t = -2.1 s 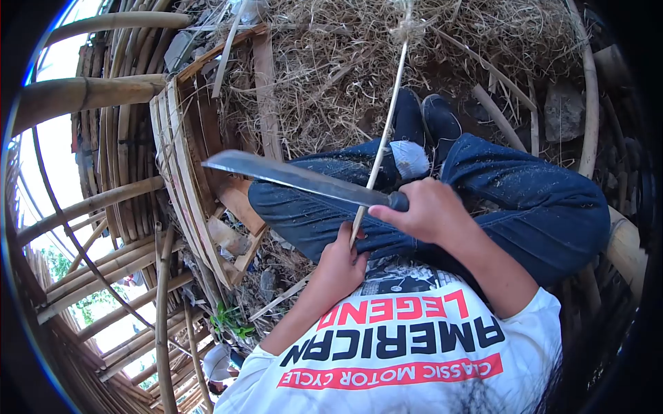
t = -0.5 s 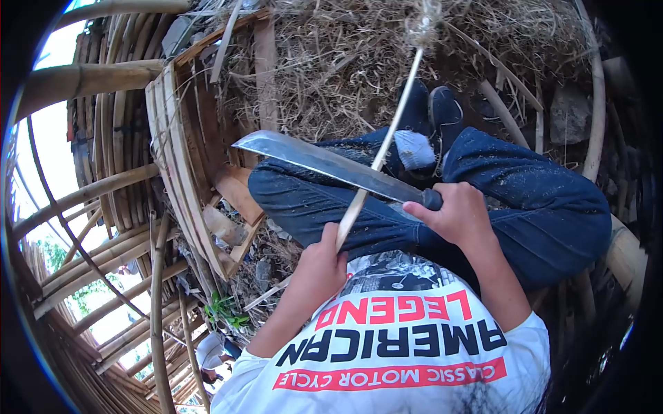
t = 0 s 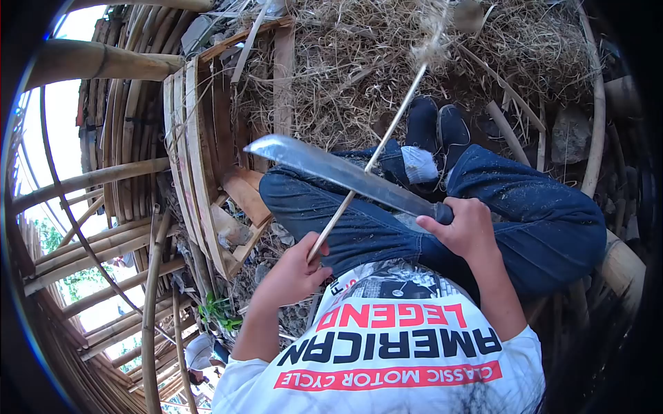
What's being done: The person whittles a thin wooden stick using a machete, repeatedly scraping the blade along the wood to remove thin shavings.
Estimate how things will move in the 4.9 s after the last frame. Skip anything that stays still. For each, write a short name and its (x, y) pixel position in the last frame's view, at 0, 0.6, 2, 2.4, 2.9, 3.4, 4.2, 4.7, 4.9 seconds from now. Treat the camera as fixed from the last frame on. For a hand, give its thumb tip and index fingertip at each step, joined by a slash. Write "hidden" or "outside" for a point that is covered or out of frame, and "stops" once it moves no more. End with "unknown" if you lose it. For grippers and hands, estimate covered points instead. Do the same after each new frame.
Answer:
machete with dark handle: (352, 177) (416, 119) (507, 108) (504, 109) (514, 115) (558, 61) (469, 84) (449, 95) (426, 99)
long thin wooden stick: (394, 124) (378, 71) (416, 37) (453, 47) outside outside (479, 7) (470, 17) (470, 19)
left hand: (330, 269)/(325, 252) (315, 257)/(308, 236) (360, 190)/(348, 176) (387, 210)/(402, 208) (405, 252)/(399, 218) (409, 179)/(400, 157) (433, 135)/(417, 122) (426, 145)/(413, 134) (430, 151)/(415, 140)
right hand: (416, 219)/(450, 218) (468, 193)/(498, 191) (541, 141)/(559, 126) (540, 145)/(559, 130) (559, 158)/(577, 143) (592, 121)/(607, 121) (523, 130)/(532, 134) (499, 127)/(521, 119) (485, 138)/(507, 127)

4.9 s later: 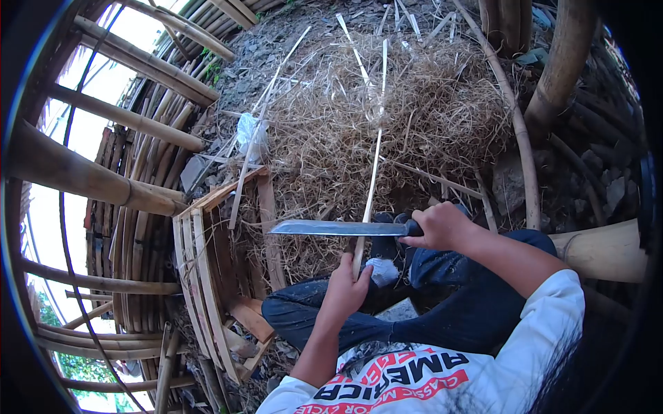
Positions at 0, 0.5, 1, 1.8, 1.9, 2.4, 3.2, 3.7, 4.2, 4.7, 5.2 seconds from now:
machete with dark handle: (357, 229) (360, 227) (369, 218) (400, 176) (405, 170) (358, 248) (362, 231) (369, 236) (363, 240) (371, 200) (388, 181)
long thin wooden stick: (376, 155) (388, 162) (393, 167) (390, 189) (389, 189) (389, 185) (379, 183) (382, 191) (381, 191) (375, 193) (381, 195)
left hand: (368, 264)/(358, 259) (373, 281)/(365, 269) (372, 293)/(369, 279) (359, 318)/(357, 301) (354, 325)/(352, 308) (365, 315)/(361, 299) (355, 313)/(363, 301) (371, 315)/(373, 310) (373, 308)/(372, 302) (366, 316)/(362, 309) (374, 321)/(367, 308)
right hand: (405, 241)/(426, 222) (408, 233)/(429, 218) (409, 225)/(431, 209) (430, 190)/(451, 183) (435, 185)/(455, 178) (398, 249)/(418, 227) (402, 237)/(418, 218) (423, 235)/(425, 226) (421, 240)/(422, 230) (424, 221)/(429, 212) (436, 199)/(442, 190)

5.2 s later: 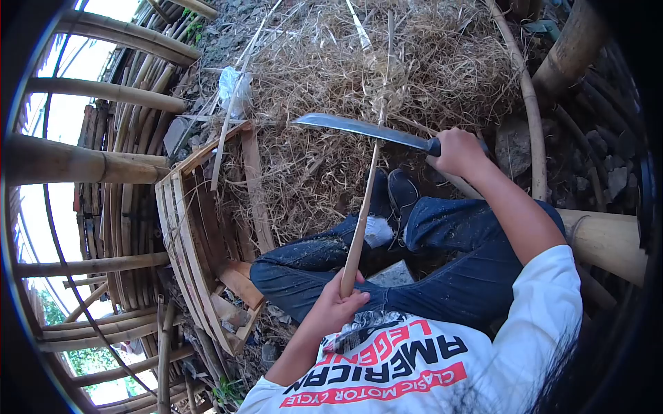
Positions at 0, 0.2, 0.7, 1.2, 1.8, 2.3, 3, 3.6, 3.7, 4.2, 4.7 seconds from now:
machete with dark handle: (383, 132) (363, 167) (389, 126) (370, 157) (368, 157) (353, 177) (342, 189) (334, 228) (338, 229) (333, 208) (332, 230)
long thin wooden stick: (376, 148) (378, 139) (383, 141) (379, 139) (379, 135) (380, 132) (378, 131) (377, 137) (379, 134) (373, 144) (371, 153)
left hand: (368, 292)/(361, 277) (372, 290)/(366, 275) (372, 296)/(364, 280) (355, 286)/(362, 286) (348, 286)/(352, 282) (347, 281)/(349, 273) (357, 271)/(357, 266) (366, 268)/(357, 271) (366, 270)/(353, 269) (355, 280)/(353, 261) (369, 283)/(356, 276)
right hand: (438, 156)/(444, 146) (420, 182)/(424, 169) (438, 154)/(444, 145) (432, 171)/(432, 157) (431, 166)/(431, 155) (418, 184)/(420, 172) (395, 199)/(409, 178) (393, 231)/(397, 214) (396, 229)/(402, 213) (395, 228)/(400, 217) (396, 237)/(402, 229)

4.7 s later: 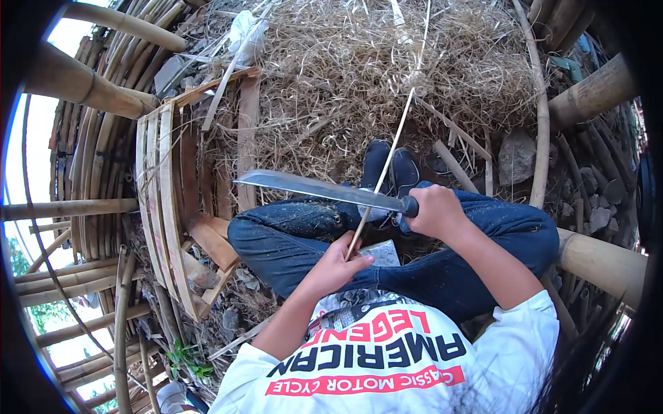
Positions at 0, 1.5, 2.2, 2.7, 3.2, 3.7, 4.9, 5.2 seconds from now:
machete with dark handle: (340, 193) (368, 168) (373, 168) (360, 193) (357, 173) (362, 176) (336, 169) (376, 146)
long thin wooden stick: (403, 120) (385, 132) (382, 134) (387, 137) (382, 143) (376, 150) (369, 131) (374, 130)
left hand: (375, 256)/(360, 247) (340, 255)/(337, 243) (346, 260)/(346, 252) (348, 251)/(341, 243) (344, 256)/(341, 249) (349, 260)/(348, 253) (353, 240)/(353, 227) (363, 236)/(360, 226)
right hand: (408, 212)/(413, 206) (436, 208)/(444, 203) (441, 208)/(449, 198) (432, 224)/(439, 216) (428, 216)/(436, 209) (433, 220)/(440, 213) (401, 222)/(416, 215) (444, 192)/(452, 188)

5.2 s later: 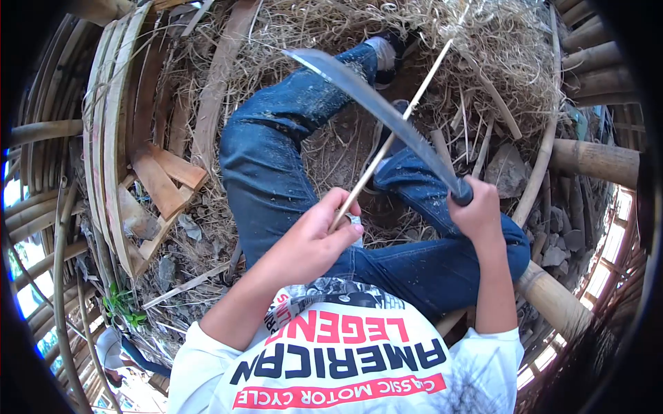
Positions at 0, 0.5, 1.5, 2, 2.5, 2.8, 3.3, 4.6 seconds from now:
machete with dark handle: (388, 116) (357, 155) (342, 188) (368, 169) (368, 176) (359, 165) (373, 160) (310, 158)
long thin wooden stick: (414, 101) (400, 140) (370, 172) (358, 180) (350, 180) (360, 179) (323, 186) (360, 158)
left hand: (363, 228)/(360, 213) (372, 247)/(357, 224) (348, 268)/(339, 245) (337, 291)/(330, 267) (323, 281)/(321, 250) (337, 265)/(328, 241) (316, 263)/(307, 235) (338, 255)/(327, 233)
right hand: (450, 194)/(459, 192) (426, 220)/(435, 217) (377, 253)/(402, 255) (384, 250)/(415, 261) (374, 240)/(405, 254) (393, 223)/(420, 236) (372, 204)/(396, 217) (355, 235)/(370, 231)

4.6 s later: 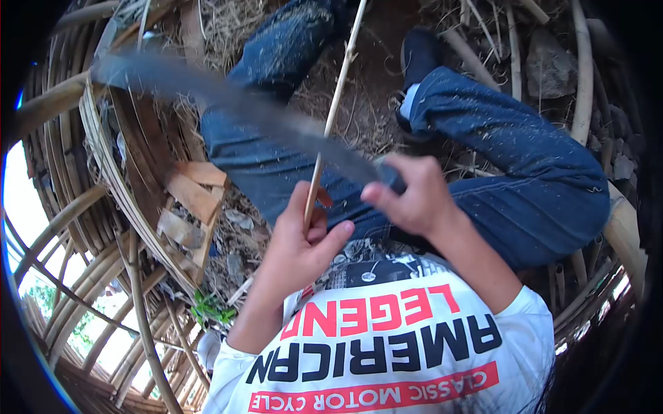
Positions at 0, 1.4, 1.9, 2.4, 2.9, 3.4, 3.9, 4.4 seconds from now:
machete with dark handle: (275, 122) (282, 123) (329, 26) (327, 44) outside (328, 34) (276, 91) outside
long thin wooden stick: (337, 95) (350, 4) outside outside outside outside outside outside
left hand: (347, 223)/(327, 200) (329, 223)/(310, 205) (316, 235)/(298, 218) (305, 231)/(287, 216) (318, 241)/(297, 222) (295, 220)/(271, 207) (279, 210)/(257, 200) (282, 219)/(264, 207)
right hand: (357, 194)/(388, 179) (356, 152)/(411, 133) (393, 75)/(444, 86) (390, 88)/(438, 97) (395, 22)/(433, 50) (400, 52)/(436, 42) (381, 94)/(391, 80) (431, 54)/(440, 51)

